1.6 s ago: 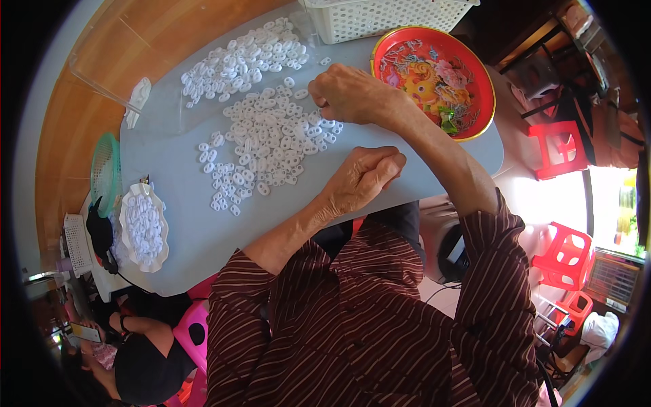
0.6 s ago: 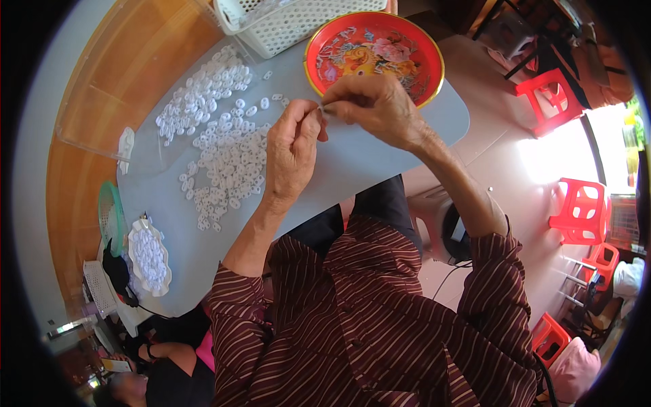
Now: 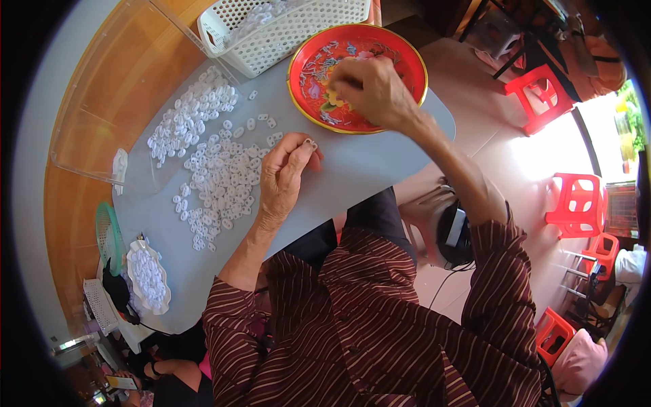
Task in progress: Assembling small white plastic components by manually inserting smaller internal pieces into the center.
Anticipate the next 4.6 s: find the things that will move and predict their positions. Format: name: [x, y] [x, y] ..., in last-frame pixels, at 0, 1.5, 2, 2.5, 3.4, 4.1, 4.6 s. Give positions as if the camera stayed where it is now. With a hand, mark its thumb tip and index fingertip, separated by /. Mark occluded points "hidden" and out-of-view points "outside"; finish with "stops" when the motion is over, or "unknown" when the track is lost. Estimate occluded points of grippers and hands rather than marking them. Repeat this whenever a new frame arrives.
white two-hole plastic plate: [310, 143] [336, 153] [345, 150] [346, 148] [349, 153] [347, 154] [353, 159]
left hand: [308, 144]/[315, 150] [332, 151]/[338, 159] [341, 151]/[343, 155] [346, 149]/[345, 153] [347, 157]/[349, 159] [344, 159]/[347, 162] [241, 130]/[240, 126]
right hand: [335, 90]/[333, 86] [350, 148]/[346, 141] [356, 142]/[355, 127] [357, 142]/[358, 127] [357, 145]/[356, 150] [355, 158]/[355, 154] [358, 163]/[358, 160]

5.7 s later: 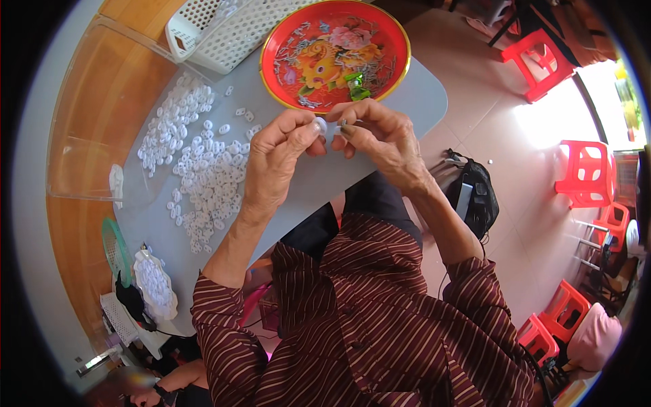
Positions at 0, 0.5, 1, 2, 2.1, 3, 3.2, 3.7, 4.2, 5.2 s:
white two-hole plastic plate: [338, 130] [337, 129] [331, 136] [327, 148] [328, 148] [330, 150] [330, 152] [332, 145] [330, 144] [333, 151]
small metal pin: [337, 126] hidden hidden [325, 146] [326, 146] hidden hidden hidden hidden hidden
white oval plastic shell: [319, 125] [326, 124] [323, 135] [318, 133] [317, 130] [321, 136] [322, 140] [327, 135] [327, 135] [332, 149]
left hand: [313, 126]/[321, 125] [319, 128]/[323, 122] [319, 138]/[323, 127] [309, 135]/[321, 136] [309, 134]/[321, 135] [314, 135]/[318, 141] [315, 137]/[313, 142] [320, 135]/[326, 140] [319, 134]/[319, 145] [320, 147]/[320, 150]
right hand: [348, 128]/[344, 127] [349, 129]/[342, 126] [345, 139]/[336, 132] [334, 146]/[334, 136] [334, 146]/[335, 135] [339, 150]/[335, 130] [339, 152]/[334, 131] [339, 145]/[338, 124] [335, 147]/[334, 124] [334, 161]/[336, 143]

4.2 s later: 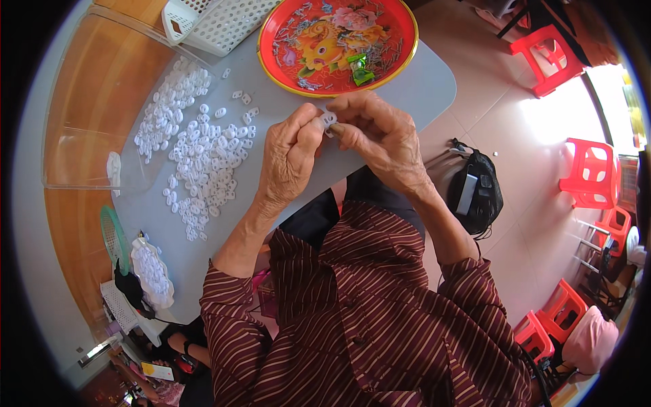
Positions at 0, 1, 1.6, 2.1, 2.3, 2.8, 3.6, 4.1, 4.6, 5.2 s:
white oval plastic shell: [328, 119] [333, 134] [336, 121] hidden hidden hidden hidden hidden hidden hidden
white two-hole plastic plate: hidden hidden hidden hidden hidden hidden hidden hidden [277, 108] [302, 116]
left hand: [318, 118]/[319, 130] [319, 132]/[320, 135] [323, 127]/[328, 136] [327, 126]/[335, 138] [331, 123]/[339, 138] [334, 126]/[339, 138] [269, 108]/[274, 105] [246, 103]/[248, 96] [270, 112]/[278, 112] [297, 118]/[305, 122]
right hand: [335, 132]/[335, 108] [334, 146]/[337, 128] [340, 127]/[335, 116] outside outside [304, 37]/[312, 32] [319, 113]/[320, 104] [321, 138]/[319, 128] [315, 118]/[310, 99] [310, 104]/[309, 85]

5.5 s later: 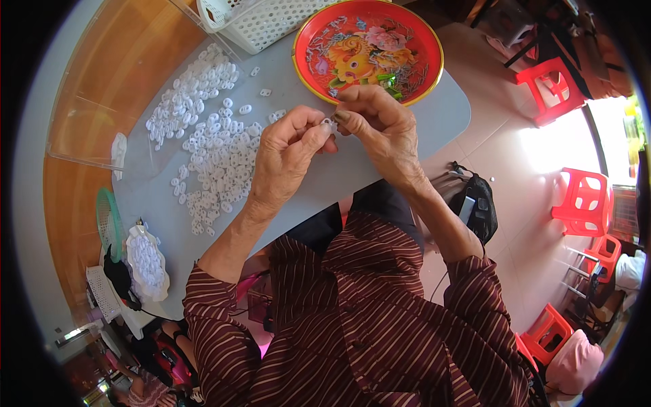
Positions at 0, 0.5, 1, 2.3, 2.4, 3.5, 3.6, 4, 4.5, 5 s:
white two-hole plastic plate: [329, 125] [329, 128] [331, 134] [342, 116] [342, 115] [336, 133] [334, 132] [311, 123] [315, 124] [319, 124]
small metal pin: [334, 116] [332, 123] [331, 129] hidden hidden [334, 128] [332, 127] [327, 125] [320, 124] [313, 123]
white oval plastic shell: [245, 109] [245, 109] [245, 109] [245, 109] [245, 109] [249, 114] [249, 115] [312, 99] [309, 111] [307, 123]
left hand: [326, 126]/[330, 129] [327, 130]/[328, 133] [327, 136]/[330, 136] [337, 120]/[339, 119] [337, 119]/[340, 118] [248, 111]/[247, 109] [253, 103]/[251, 104] [304, 80]/[310, 80] [312, 98]/[314, 103] [300, 118]/[305, 121]
right hand: [340, 116]/[342, 98] [339, 121]/[341, 104] [336, 126]/[340, 128] [347, 115]/[351, 120] [346, 114]/[351, 120] [339, 130]/[338, 128] [340, 128]/[338, 126] [318, 122]/[314, 122] [328, 113]/[319, 115] [332, 117]/[323, 118]

